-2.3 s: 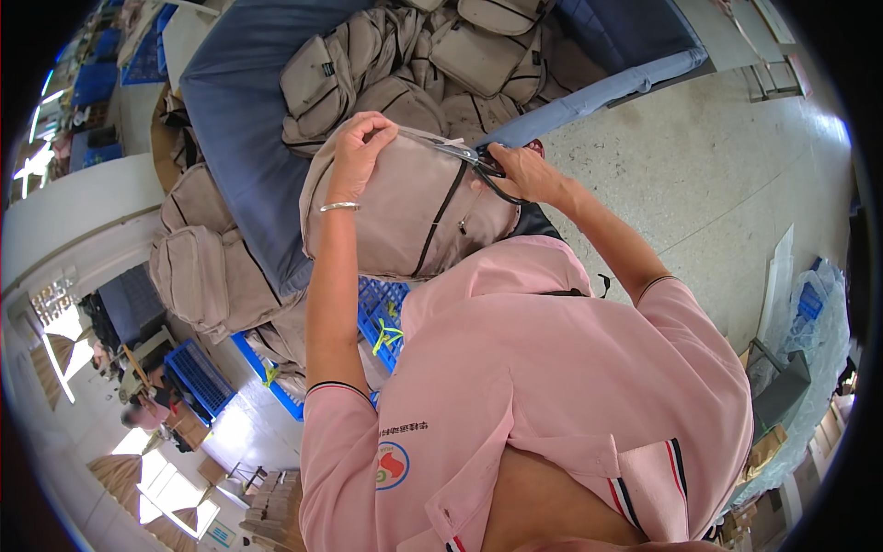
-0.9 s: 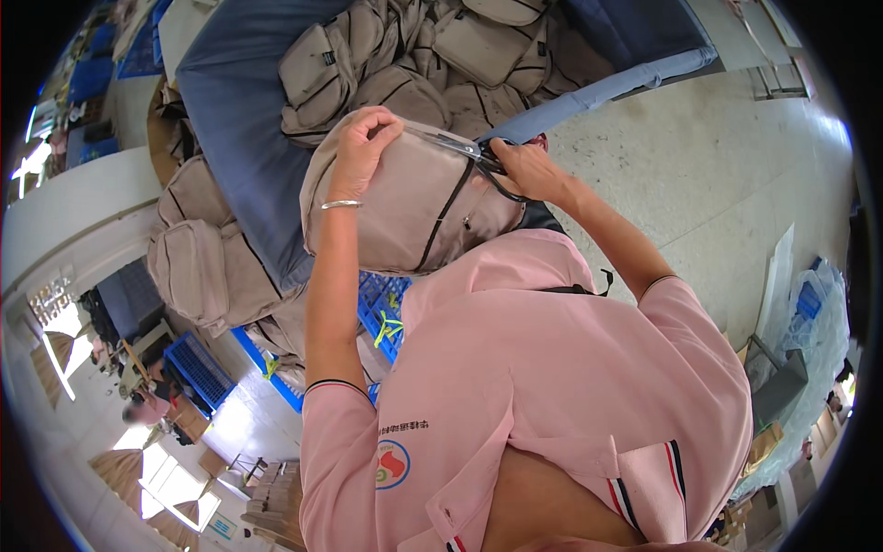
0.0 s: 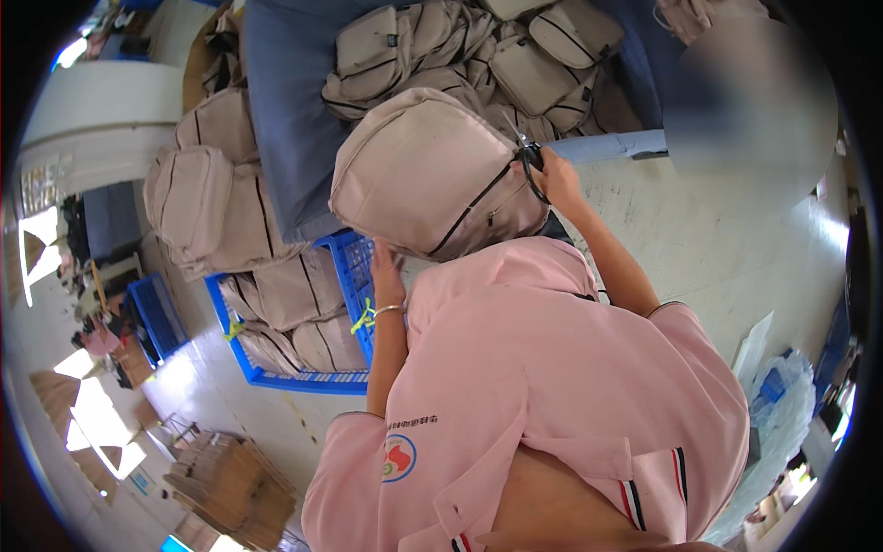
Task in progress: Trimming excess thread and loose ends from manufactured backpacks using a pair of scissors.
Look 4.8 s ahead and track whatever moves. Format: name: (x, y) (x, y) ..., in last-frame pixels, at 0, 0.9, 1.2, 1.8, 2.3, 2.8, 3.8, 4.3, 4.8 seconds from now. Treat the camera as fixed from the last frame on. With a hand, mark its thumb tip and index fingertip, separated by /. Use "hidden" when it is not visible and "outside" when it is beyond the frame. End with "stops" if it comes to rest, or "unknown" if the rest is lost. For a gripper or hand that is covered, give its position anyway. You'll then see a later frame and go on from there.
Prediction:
black-handled scissors: (527, 152) (530, 150) (532, 161) (606, 178) (677, 124) (668, 112) (683, 98) (685, 96) (591, 192)
beige backpack: (430, 177) (308, 344) (280, 404) (291, 279) stops
beige backpack: (574, 32) (574, 32) (574, 32) (574, 32) (574, 32) (587, 24) outside (551, 70) (505, 141)
left hand: (387, 235)/(386, 236) (324, 325)/(325, 316) (297, 420)/(296, 403) (334, 306)/(334, 303) (477, 124)/(475, 123) (560, 89)/(561, 95) outside outside (569, 56)/(558, 54)
right hand: (513, 167)/(542, 168) (510, 142)/(518, 154) (508, 159)/(522, 169) (589, 176)/(602, 195) (671, 136)/(684, 134) (671, 125)/(680, 116) (680, 110)/(690, 109) (670, 99)/(663, 92) (576, 176)/(578, 182)

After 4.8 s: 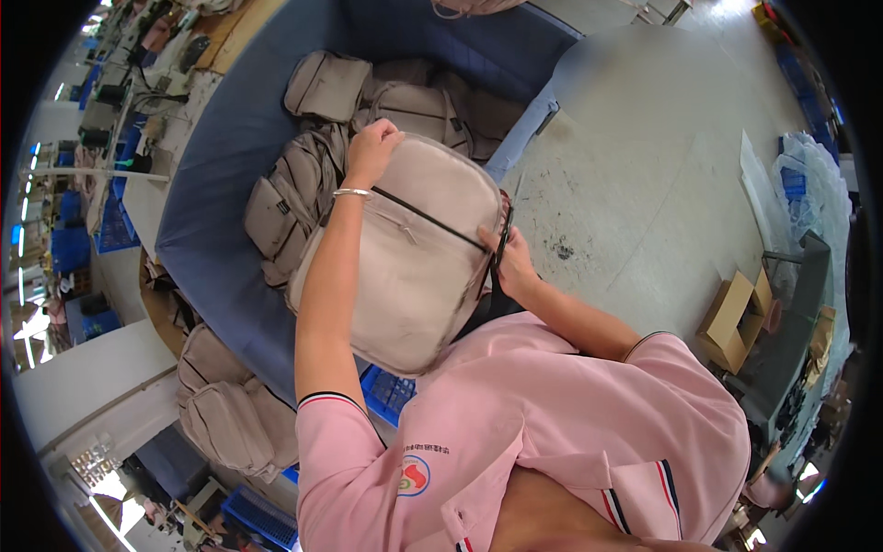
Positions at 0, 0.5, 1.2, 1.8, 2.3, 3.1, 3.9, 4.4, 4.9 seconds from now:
black-handled scissors: (506, 228) (491, 236) (468, 229) (464, 228) (470, 231) (472, 234) (477, 236) (479, 229) (447, 205)
beige backpack: (407, 255) (391, 297) (393, 304) (396, 308) (399, 308) (399, 310) (404, 313) (406, 313) (397, 313)
left hand: (401, 134)/(394, 140) (408, 210)/(397, 196) (410, 213)/(404, 201) (420, 220)/(414, 208) (427, 225)/(421, 213) (431, 225)/(424, 216) (440, 231)/(430, 224) (449, 233)/(435, 220) (403, 269)/(379, 258)
right hand: (484, 228)/(491, 228) (484, 258)/(508, 247) (465, 254)/(492, 238) (462, 253)/(485, 236) (467, 257)/(494, 236) (471, 260)/(495, 242) (479, 261)/(500, 241) (481, 254)/(502, 233) (442, 236)/(463, 213)

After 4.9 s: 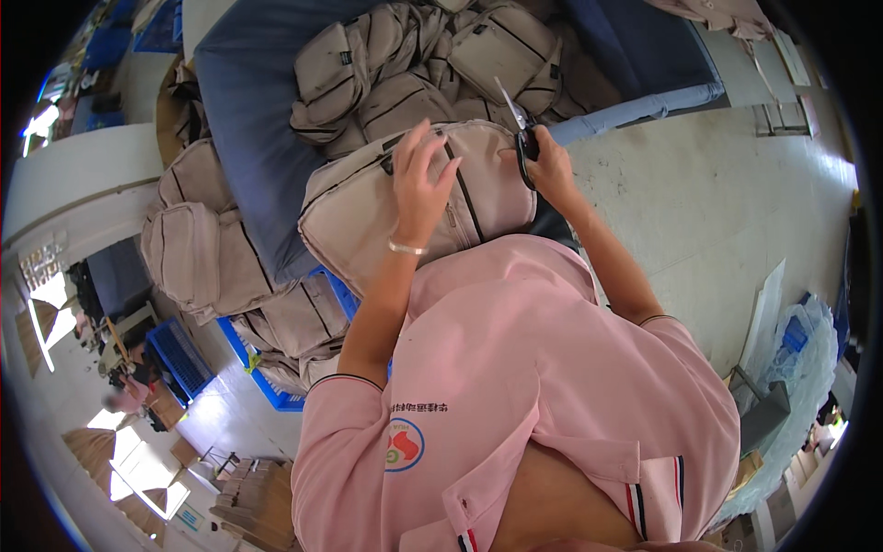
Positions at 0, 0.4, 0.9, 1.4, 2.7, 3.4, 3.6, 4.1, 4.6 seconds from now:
black-handled scissors: (524, 131) (524, 122) (574, 211) (551, 154) (538, 133) (579, 208) (632, 204) (618, 170) (599, 160)
beige backpack: (414, 207) (421, 208) (451, 152) (464, 152) (443, 161) (427, 147) (410, 146) (454, 105) (447, 151)
left hand: (453, 164)/(437, 140) (316, 198)/(297, 198) (443, 40)/(436, 39) (445, 43)/(446, 41) (373, 186)/(354, 182) (309, 206)/(310, 206) (273, 186)/(269, 184) (450, 40)/(441, 36) (475, 50)/(468, 47)
right hand: (504, 156)/(534, 148) (508, 147)/(529, 147) (555, 219)/(565, 223) (539, 173)/(568, 168) (521, 151)/(543, 149) (555, 212)/(554, 214) (606, 201)/(604, 199) (585, 158)/(603, 157) (569, 172)/(582, 168)

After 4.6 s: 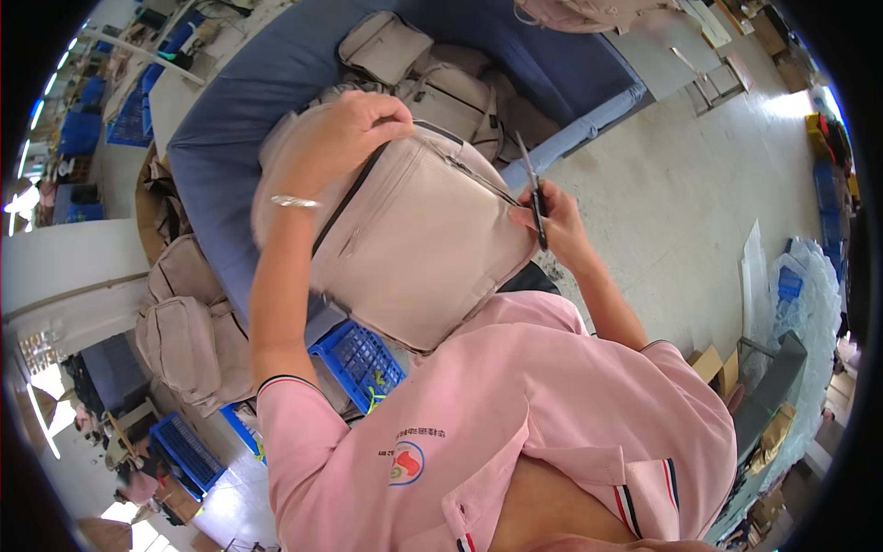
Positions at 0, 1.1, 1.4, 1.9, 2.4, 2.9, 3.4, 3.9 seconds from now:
black-handled scissors: (535, 193) (498, 211) (498, 218) (500, 219) (503, 214) (567, 195) (581, 199) (552, 212)
beige backpack: (400, 221) (412, 232) (412, 234) (405, 232) (408, 232) (386, 204) (460, 222) (447, 212)
left hand: (403, 129)/(398, 127) (433, 148)/(429, 149) (437, 151)/(432, 153) (349, 238)/(314, 241) (355, 242)/(332, 250) (297, 250)/(287, 229) (430, 298)/(449, 283) (445, 256)/(441, 244)
right hand: (510, 213)/(523, 205) (482, 229)/(518, 222) (486, 233)/(518, 230) (488, 234)/(515, 230) (490, 226)/(517, 227) (556, 185)/(546, 202) (571, 188)/(562, 195) (539, 227)/(554, 229)

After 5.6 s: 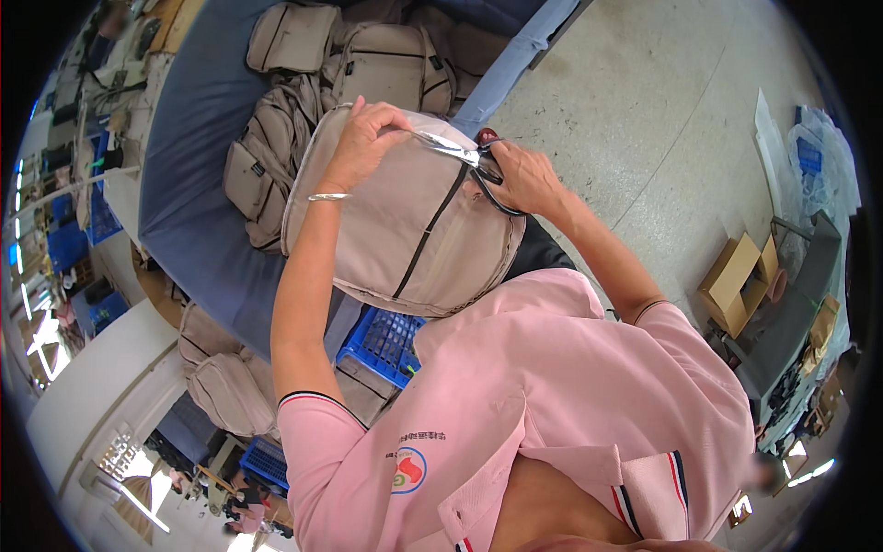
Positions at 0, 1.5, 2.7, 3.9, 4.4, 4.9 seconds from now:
black-handled scissors: (476, 160) (477, 166) (510, 175) (457, 148) (424, 146) (425, 149)
beige backpack: (404, 214) (399, 217) (398, 219) (386, 231) (390, 222) (386, 219)
left hand: (405, 134)/(404, 134) (413, 137)/(408, 138) (400, 295)/(402, 295) (316, 196)/(314, 196) (328, 174)/(327, 175) (329, 172)/(326, 174)
right hand: (470, 187)/(500, 160) (466, 188)/(499, 174) (489, 184)/(516, 188) (460, 174)/(473, 145) (448, 180)/(455, 124) (445, 170)/(459, 136)

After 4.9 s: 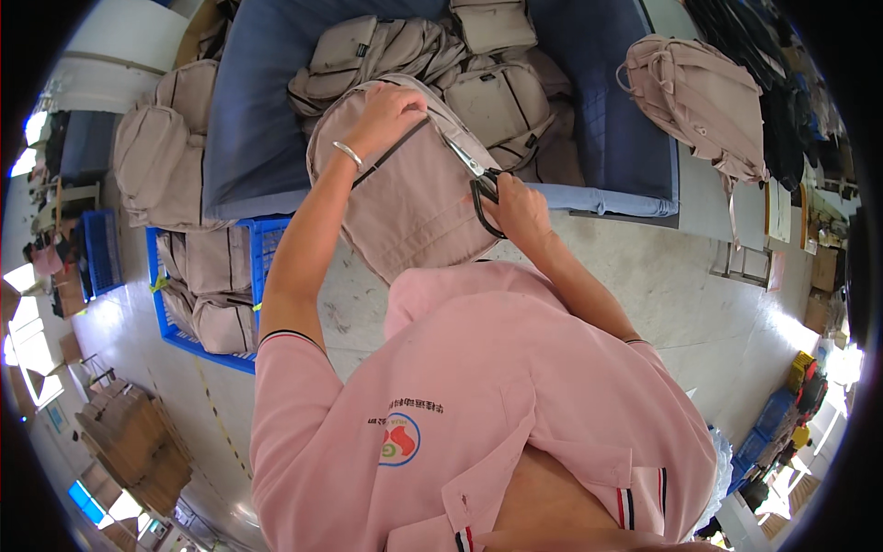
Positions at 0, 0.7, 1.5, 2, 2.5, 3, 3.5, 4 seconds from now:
black-handled scissors: (480, 175) (499, 159) (324, 151) (464, 143) (501, 170) (494, 167) (486, 141) (457, 227)
beige backpack: (407, 179) (404, 176) (181, 299) (205, 271) stops
beige backpack: (345, 50) (345, 50) (345, 50) (345, 50) (342, 60) (338, 50) (277, 115) (328, 198)
left hand: (422, 115)/(418, 113) (369, 219)/(347, 225) (171, 354)/(176, 346) (220, 198)/(223, 194) (338, 98)/(347, 114) (332, 64)/(331, 70) (231, 140)/(228, 154) (337, 296)/(339, 306)
right hand: (475, 199)/(505, 193) (493, 175)/(505, 178) (313, 162)/(322, 165) (449, 154)/(467, 160) (486, 179)/(503, 174) (472, 171)/(495, 171) (468, 150)/(489, 157) (443, 229)/(446, 241)

